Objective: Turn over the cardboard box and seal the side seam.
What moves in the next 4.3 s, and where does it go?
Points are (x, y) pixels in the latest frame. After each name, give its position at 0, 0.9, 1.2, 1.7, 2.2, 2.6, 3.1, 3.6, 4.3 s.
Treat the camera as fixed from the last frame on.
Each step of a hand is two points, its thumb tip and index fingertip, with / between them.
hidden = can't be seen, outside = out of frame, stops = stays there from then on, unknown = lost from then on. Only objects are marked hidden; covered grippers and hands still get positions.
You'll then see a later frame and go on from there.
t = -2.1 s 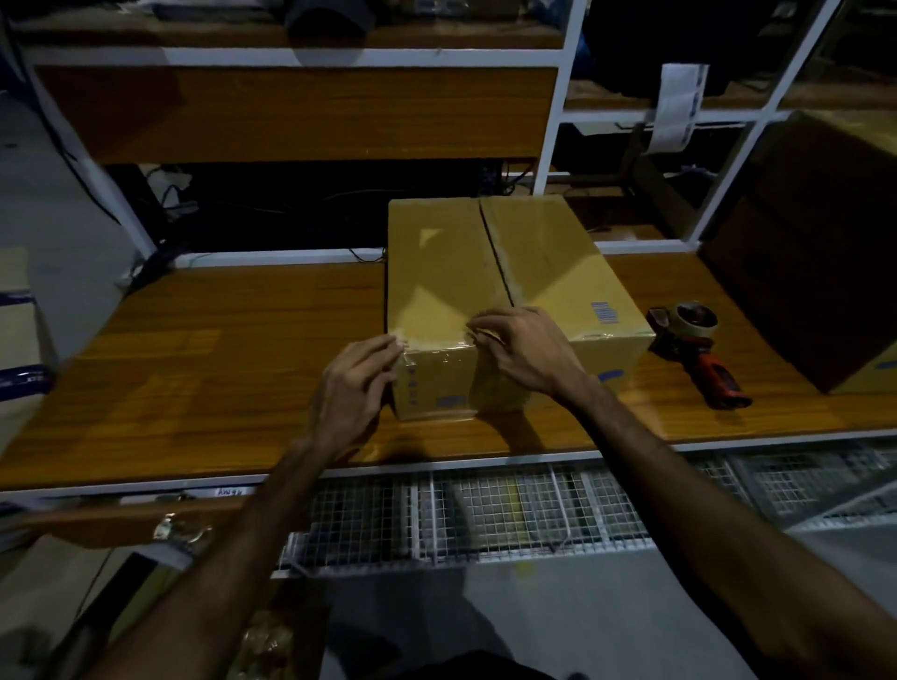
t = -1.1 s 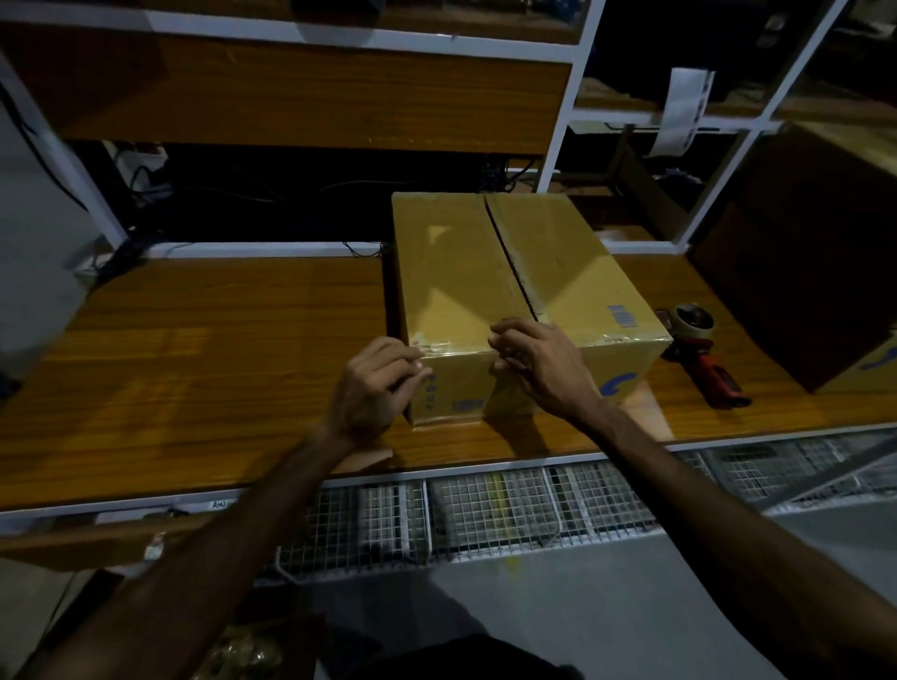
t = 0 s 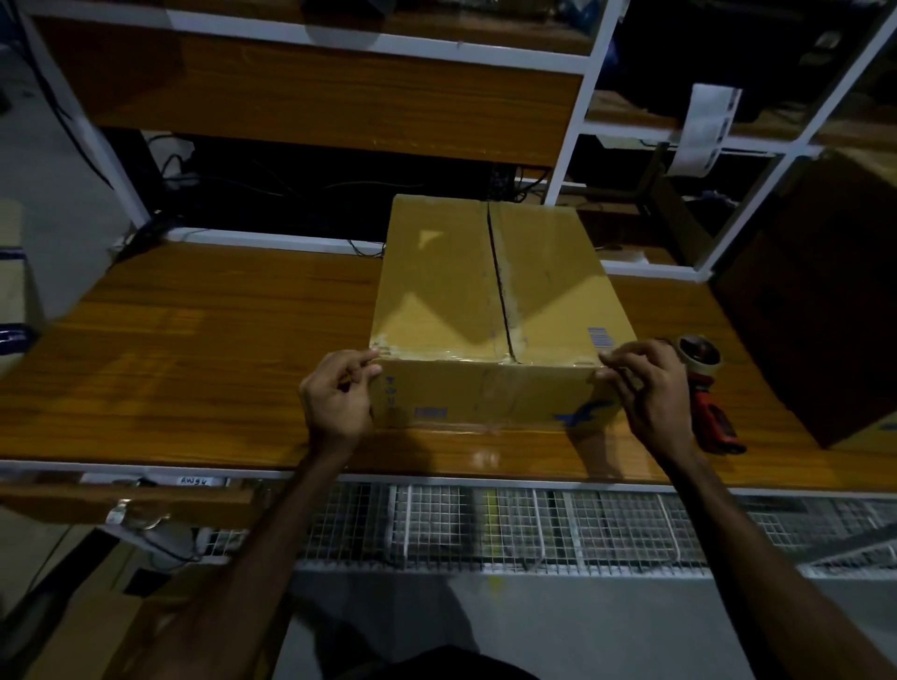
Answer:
brown cardboard box with blue logo: (500, 311) (497, 314) (499, 317) (440, 350) (396, 355) (404, 338) (386, 347) (422, 338) (493, 329)
left hand: (371, 366)/(365, 370) (379, 383)/(373, 369) (477, 388)/(454, 357) (446, 493)/(433, 450) (338, 488)/(335, 450) (221, 380)/(223, 341) (434, 437)/(376, 396) (413, 421)/(368, 384) (462, 349)/(452, 335)
right hand: (604, 366)/(609, 358) (640, 376)/(613, 379) (606, 334)/(603, 318) (459, 505)/(462, 488) (545, 338)/(549, 327) (493, 432)/(508, 402) (470, 386)/(460, 377) (562, 308)/(556, 305) (676, 365)/(665, 356)

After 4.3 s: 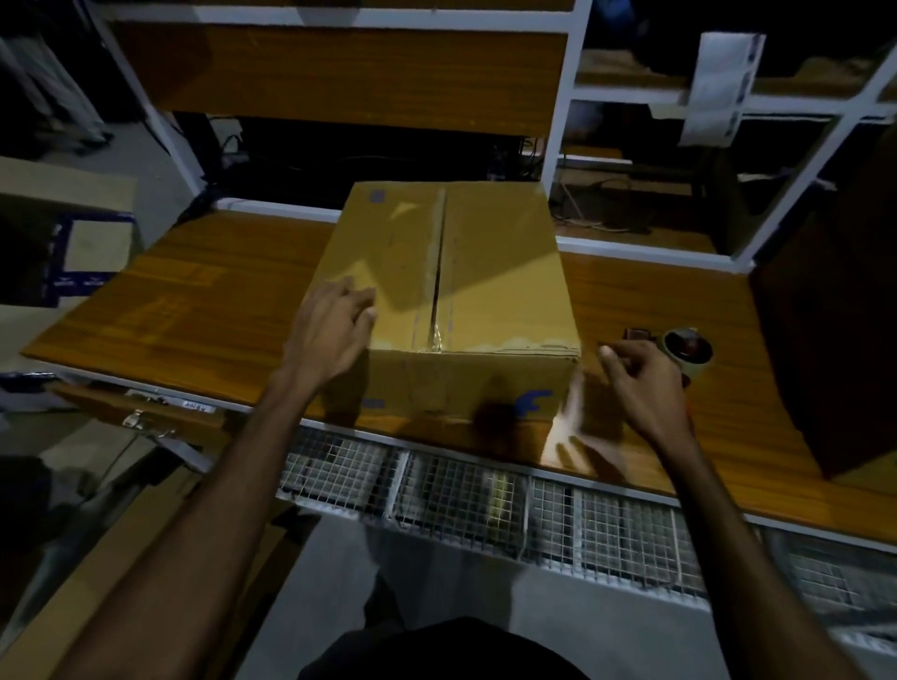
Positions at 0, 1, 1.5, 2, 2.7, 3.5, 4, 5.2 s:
red handheld tape dispenser: (676, 360) (666, 366) (664, 298) (583, 253) (457, 227) (366, 251) (367, 278) (381, 287)
left hand: (371, 310)/(373, 297) (540, 350)/(540, 324) (558, 294)/(560, 318) (480, 274)/(503, 314) (365, 288)/(362, 306) (215, 333)/(207, 334) (250, 355)/(241, 364) (300, 365)/(288, 360)
right hand: (604, 350)/(602, 341) (644, 389)/(651, 367) (642, 342)/(658, 319) (556, 310)/(576, 284) (436, 290)/(456, 260) (383, 298)/(379, 262) (387, 323)/(379, 290) (387, 332)/(392, 306)

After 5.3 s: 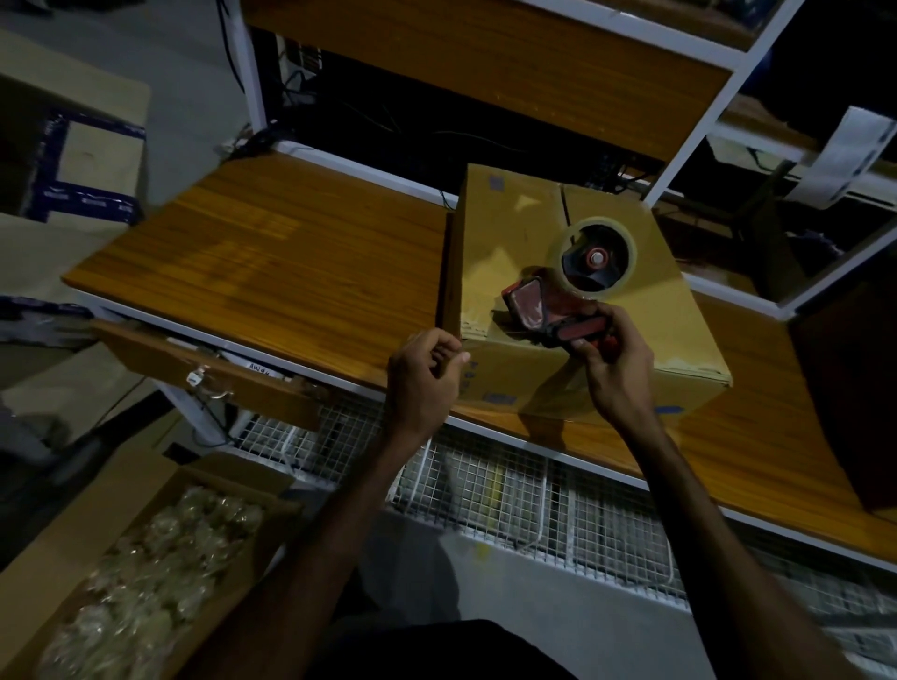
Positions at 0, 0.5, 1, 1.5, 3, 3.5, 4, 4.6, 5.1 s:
red handheld tape dispenser: (575, 289) (574, 289) (577, 290) (577, 293) (768, 330) (802, 382) (797, 400) (796, 382) (793, 378)
left hand: (463, 354)/(456, 353) (453, 354)/(457, 355) (468, 368)/(450, 323) (470, 348)/(474, 329) (657, 379)/(661, 368) (641, 384)/(657, 358) (721, 387)/(730, 371) (685, 387)/(715, 369) (680, 382)/(703, 368)
right hand: (577, 336)/(583, 310) (578, 337)/(582, 310) (578, 337)/(586, 309) (587, 339)/(591, 305) (766, 377)/(775, 348) (801, 428)/(810, 405) (797, 439)/(800, 419) (831, 429)/(832, 391) (800, 428)/(809, 399)

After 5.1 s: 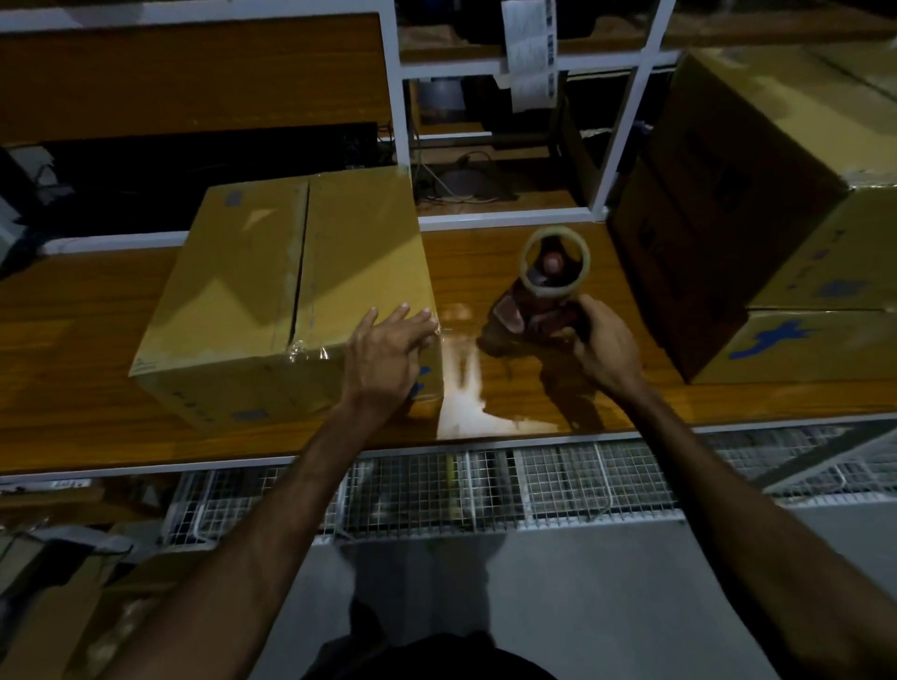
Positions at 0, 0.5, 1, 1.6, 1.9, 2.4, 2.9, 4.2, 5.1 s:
brown cardboard box with blue logo: (297, 299) (297, 299) (297, 299) (297, 299) (297, 299) (297, 299) (297, 299) (282, 302) (274, 302)
red handheld tape dispenser: (544, 290) (527, 317) (532, 330) stops
left hand: (412, 344)/(429, 321) (423, 339)/(430, 320) (417, 342)/(432, 321) (413, 342)/(431, 318) (410, 347)/(431, 310) (378, 355)/(399, 293) (361, 314)/(378, 296) (145, 387)/(150, 372) (158, 372)/(148, 367)
right hand: (569, 336)/(567, 304) (525, 351)/(524, 333) (469, 326)/(466, 324) (440, 357)/(444, 363) (448, 346)/(450, 343) (451, 350)/(451, 327) (422, 338)/(425, 329) (272, 338)/(283, 337) (295, 363)/(287, 339)

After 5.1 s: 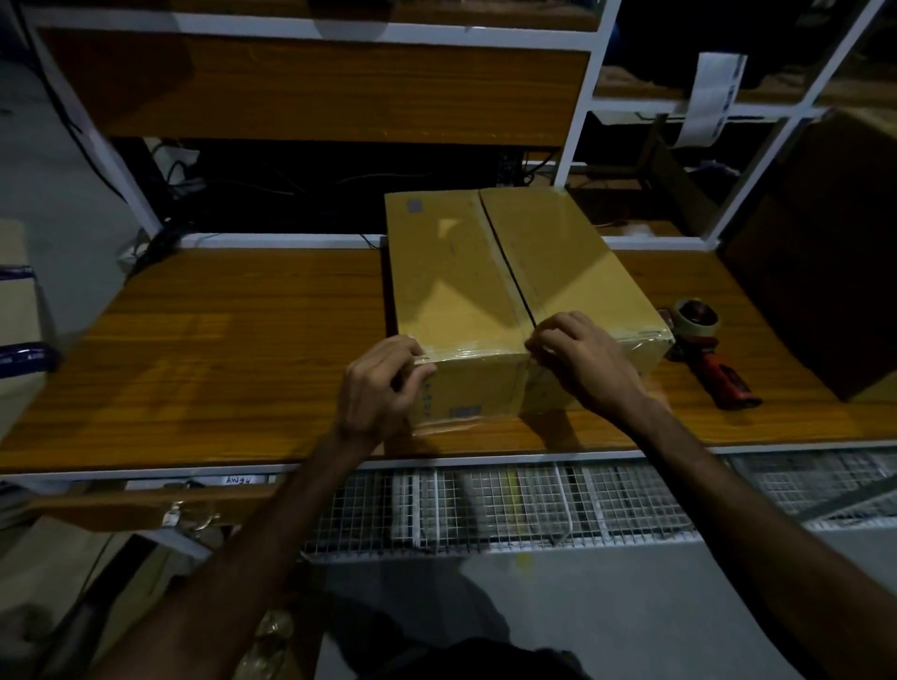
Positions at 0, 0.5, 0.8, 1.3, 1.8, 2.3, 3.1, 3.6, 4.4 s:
left hand: (431, 365)/(418, 361) (417, 371)/(417, 356) (418, 371)/(417, 354) (415, 372)/(414, 355) (416, 376)/(413, 353) (417, 373)/(395, 346) (442, 359)/(415, 327) (552, 308)/(532, 276) (498, 197)/(478, 188)
right hand: (542, 364)/(534, 340) (451, 363)/(448, 349) (520, 358)/(528, 347) (628, 353)/(637, 341) (621, 348)/(621, 333) (658, 338)/(659, 313) (649, 348)/(668, 313) (580, 340)/(578, 325) (532, 265)/(537, 278)

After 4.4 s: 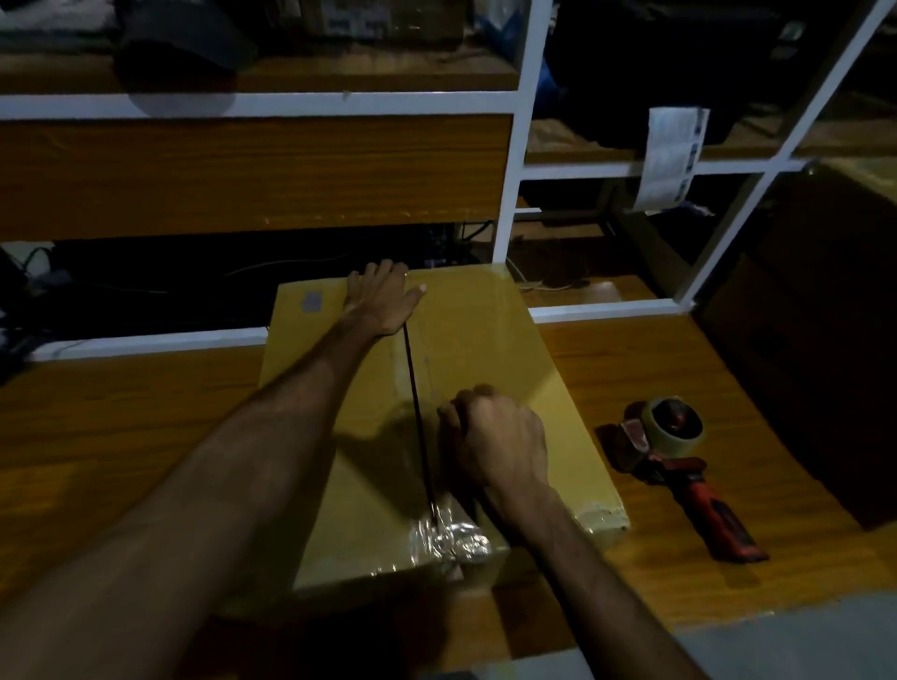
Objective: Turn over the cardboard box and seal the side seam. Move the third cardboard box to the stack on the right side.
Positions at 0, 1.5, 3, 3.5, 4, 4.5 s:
brown cardboard box with blue logo: (428, 428) (430, 479) outside outside outside outside
left hand: (421, 286)/(400, 271) (251, 593)/(233, 544) outside outside outside outside
right hand: (451, 406)/(462, 418) (616, 531)/(621, 504) outside unknown

